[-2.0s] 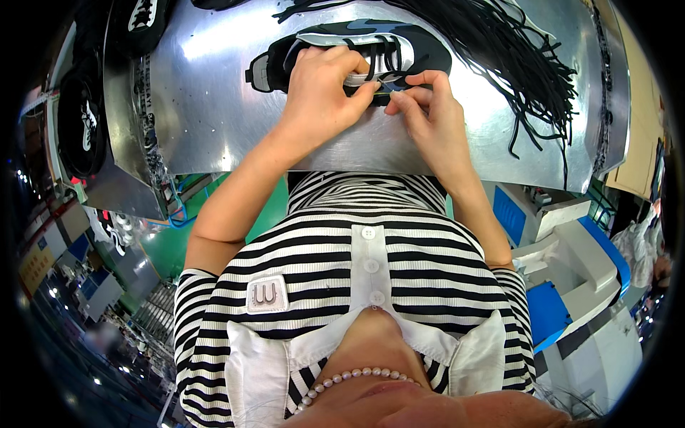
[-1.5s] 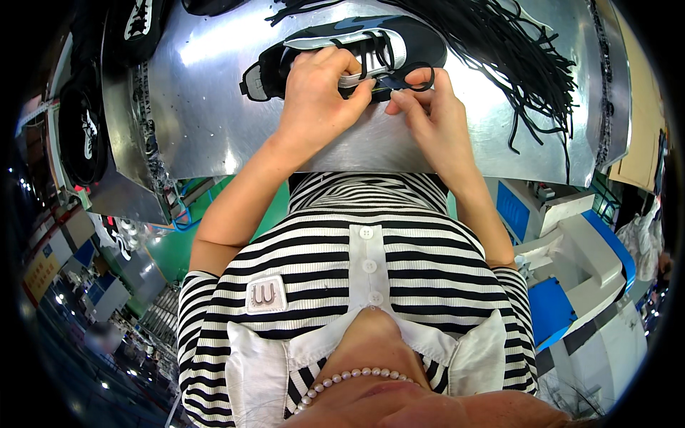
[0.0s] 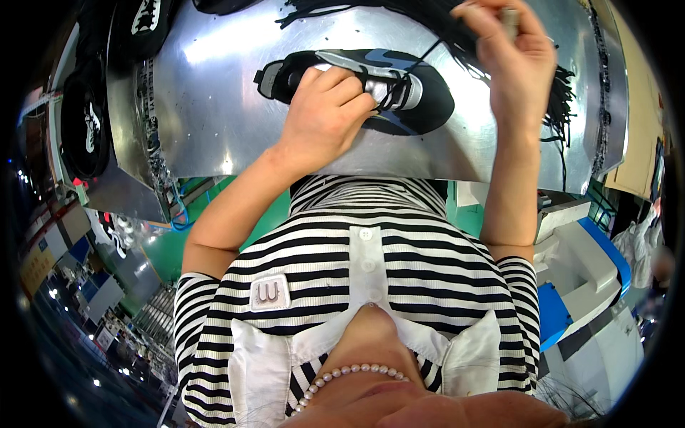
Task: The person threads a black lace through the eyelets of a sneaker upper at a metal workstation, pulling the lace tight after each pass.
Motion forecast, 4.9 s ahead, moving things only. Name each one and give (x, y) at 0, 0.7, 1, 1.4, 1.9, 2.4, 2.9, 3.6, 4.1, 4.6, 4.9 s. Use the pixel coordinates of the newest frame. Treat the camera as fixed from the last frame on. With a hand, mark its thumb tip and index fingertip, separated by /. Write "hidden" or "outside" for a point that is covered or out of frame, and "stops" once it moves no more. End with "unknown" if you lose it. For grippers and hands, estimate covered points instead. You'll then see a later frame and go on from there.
black and blue sneaker upper: (364, 88) (339, 89) (335, 91) (341, 91) (343, 83) (346, 82) (355, 68) (331, 76) (310, 90) stops
black shoelace: (412, 68) (375, 98) (368, 100) (368, 109) (367, 88) (364, 77) (368, 67) (355, 71) (329, 77) (321, 79) (330, 77)
lacing hook tool: (510, 21) (391, 56) (391, 73) (374, 81) (404, 74) (380, 91) (382, 124) (385, 94) (364, 97) (346, 116) (343, 115)
left hand: (369, 113)/(371, 104) (364, 83)/(348, 62) (357, 85)/(345, 65) (350, 90)/(357, 67) (349, 78)/(346, 45) (342, 60)/(356, 55) (341, 34)/(351, 36) (337, 105)/(327, 84) (325, 115)/(320, 96) (321, 116)/(305, 99) (325, 122)/(315, 100)
right hand: (471, 13)/outside (366, 65)/(367, 60) (381, 78)/(385, 71) (373, 84)/(380, 66) (390, 75)/(399, 68) (375, 88)/(363, 73) (364, 117)/(359, 98) (352, 97)/(352, 104) (328, 98)/(328, 97) (344, 122)/(352, 113) (344, 116)/(350, 115)

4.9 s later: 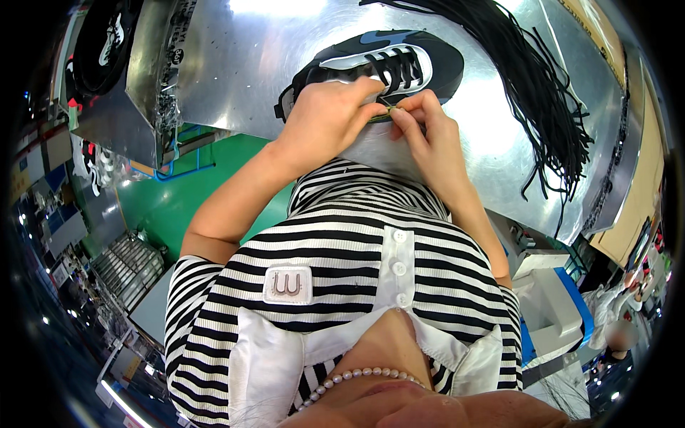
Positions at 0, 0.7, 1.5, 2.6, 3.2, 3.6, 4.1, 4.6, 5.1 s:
black and blue sneaker upper: (375, 71) (388, 95) (393, 78) (392, 76) (393, 79) (394, 77) (396, 77) (396, 75) (402, 77)
black shoelace: (396, 71) (412, 97) (415, 79) (410, 80) (411, 82) (410, 83) (415, 84) (412, 78) (419, 83)
lacing hook tool: (395, 110) (464, 74) (468, 75) (462, 75) (457, 76) (462, 98) (460, 88) (452, 102) (437, 116)
left hand: (379, 111)/(379, 86) (374, 136)/(370, 112) (389, 64)/(392, 45) (386, 71)/(399, 34) (388, 72)/(407, 38) (387, 69)/(407, 36) (394, 65)/(410, 37) (396, 60)/(408, 31) (403, 68)/(421, 36)
right hand: (397, 112)/(401, 113) (447, 71)/(452, 64) (449, 71)/(452, 64) (444, 71)/(446, 63) (435, 74)/(439, 66) (440, 96)/(443, 87) (442, 84)/(449, 82) (433, 98)/(439, 94) (434, 121)/(436, 111)

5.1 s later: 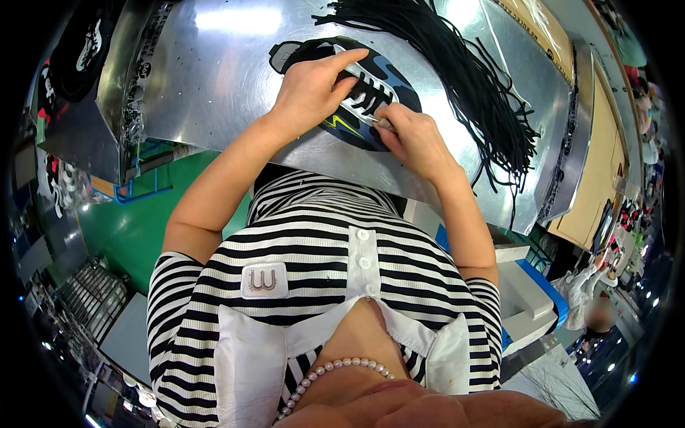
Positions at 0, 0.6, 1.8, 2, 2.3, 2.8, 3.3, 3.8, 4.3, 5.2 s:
black and blue sneaker upper: (351, 90) (380, 115) (404, 149) (392, 111) (381, 103) (374, 104) (377, 132) (413, 97) (405, 96) (394, 130)
black shoelace: (366, 94) (373, 135) (388, 175) (398, 131) (393, 125) (377, 121) (381, 143) (409, 109) (409, 106) (403, 149)
lacing hook tool: (383, 124) hidden hidden hidden (433, 115) (412, 110) (423, 138) (480, 104) (471, 125) (454, 174)
left hand: (351, 82)/(369, 52) (344, 101)/(382, 80) (390, 133)/(426, 111) (387, 93)/(418, 71) (385, 100)/(410, 78) (382, 99)/(408, 77) (380, 107)/(405, 90) (370, 65)/(362, 21) (364, 75)/(387, 71) (368, 101)/(388, 85)
right hand: (381, 129)/(383, 119) (394, 147)/(392, 122) (376, 177)/(385, 151) (452, 145)/(450, 132) (411, 114)/(417, 106) (390, 110)/(392, 106) (401, 138)/(405, 136) (452, 91)/(466, 101) (455, 106)/(464, 116) (411, 171)/(422, 155)

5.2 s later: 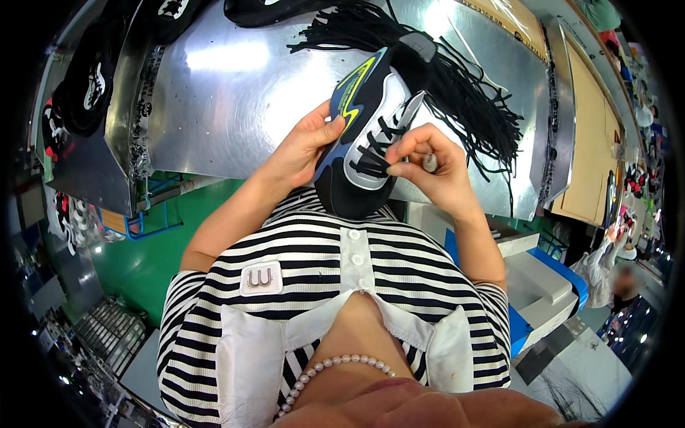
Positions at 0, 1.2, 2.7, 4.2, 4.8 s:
black and blue sneaker upper: (369, 134) (386, 110) (378, 131) (280, 102) (173, 29)
black shoelace: (377, 148) (373, 117) (374, 139) (293, 138) hidden
lacing hook tool: (429, 163) (438, 118) (447, 133) (320, 114) (501, 120)
left hand: (340, 112)/(358, 95) (336, 99)/(333, 72) (342, 137)/(340, 134) (268, 105)/(284, 93) (179, 57)/(165, 47)
right hand: (389, 167)/(395, 150) (418, 114)/(418, 102) (435, 124)/(419, 113) (301, 119)/(308, 109) (486, 107)/(487, 99)

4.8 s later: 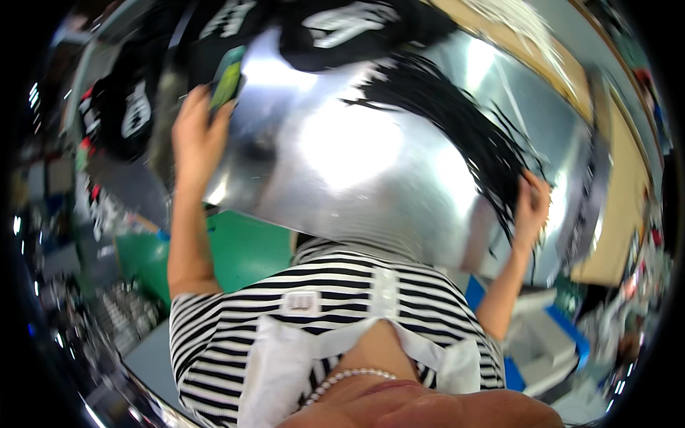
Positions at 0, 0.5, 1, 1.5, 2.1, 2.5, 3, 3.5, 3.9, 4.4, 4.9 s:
black and blue sneaker upper: (217, 73) (228, 19) (225, 61) stops
lacing hook tool: (534, 195) (514, 113) hidden hidden (395, 163) (419, 178) (411, 187) (408, 178) (416, 184) (436, 170) (455, 156)
black and blue sneaker upper: (348, 27) (348, 27) (344, 30) (316, 160) (335, 179) (362, 159) (362, 169) (368, 163) (372, 166) (378, 188) (362, 155)
black shoelace: hidden (498, 110) (553, 103) (475, 152) (376, 209) (390, 211) (388, 222) (385, 215) (389, 234) (386, 225) (382, 214)
left hand: (225, 104)/(210, 90) (239, 29)/(244, 9) (282, 35)/(265, 28) (386, 192)/(388, 170) (355, 149)/(339, 173) (368, 152)/(383, 155) (379, 170)/(384, 166) (382, 171)/(386, 164) (384, 206)/(368, 204) (401, 214)/(406, 199) (363, 148)/(365, 159)
right hand: (522, 180)/(525, 172) (503, 111)/(506, 107) (621, 109)/(616, 99) unknown

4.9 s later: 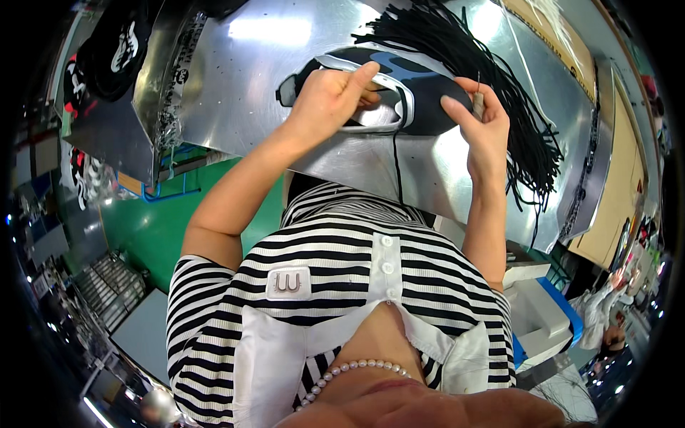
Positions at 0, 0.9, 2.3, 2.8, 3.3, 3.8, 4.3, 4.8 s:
lacing hook tool: (477, 103) hidden (427, 101) (409, 111) (400, 121) (398, 121) (431, 117) (465, 114)
black and blue sneaker upper: (377, 91) (392, 42) (361, 92) (360, 92) (365, 95) (363, 96) (372, 103) (366, 90)
black shoelace: (396, 155) (425, 127) (389, 120) (391, 110) (391, 111) (392, 107) (398, 111) (372, 152)
left hand: (383, 79)/(380, 96) (396, 72)/(404, 58) (381, 106)/(375, 96) (385, 102)/(371, 98) (386, 104)/(366, 104) (388, 105)/(363, 107) (387, 125)/(393, 113) (366, 115)/(369, 111)
right hand: (441, 103)/(453, 86) (436, 147)/(406, 145) (400, 89)/(405, 92) (406, 109)/(414, 108) (401, 121)/(406, 120) (400, 124)/(407, 122) (389, 119)/(405, 112) (424, 108)/(450, 100)

